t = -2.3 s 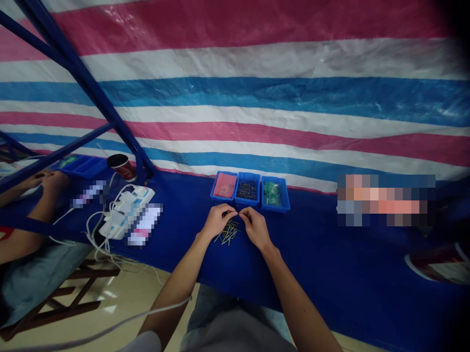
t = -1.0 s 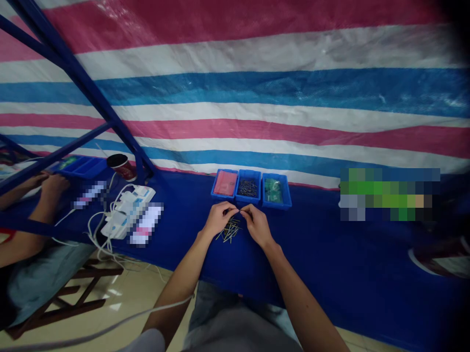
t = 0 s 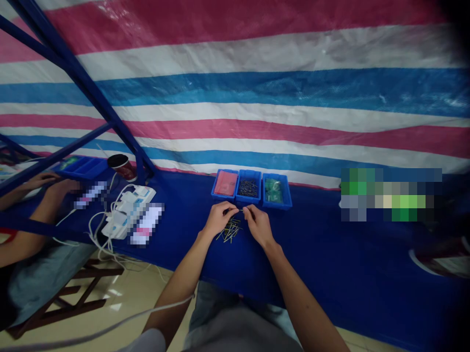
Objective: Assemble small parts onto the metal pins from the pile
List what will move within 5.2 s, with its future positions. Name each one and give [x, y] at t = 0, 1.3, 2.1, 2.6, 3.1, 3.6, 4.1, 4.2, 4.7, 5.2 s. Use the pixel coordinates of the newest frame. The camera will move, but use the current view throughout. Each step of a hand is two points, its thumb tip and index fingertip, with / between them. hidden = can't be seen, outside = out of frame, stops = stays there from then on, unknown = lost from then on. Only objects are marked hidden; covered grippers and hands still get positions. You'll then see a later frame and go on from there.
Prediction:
thin metal pin: [241, 210] [242, 209] [265, 202] [248, 204] [236, 216] hidden hidden hidden hidden hidden
thin metal pin: hidden hidden hidden hidden hidden hidden hidden hidden [238, 219] [243, 210]
right hand: [245, 209]/[244, 216] [247, 209]/[246, 216] [270, 205]/[269, 204] [253, 207]/[250, 205] [240, 216]/[236, 216] [243, 214]/[241, 216] [247, 211]/[242, 212] [246, 211]/[241, 213] [241, 218]/[240, 217] [247, 211]/[243, 208]

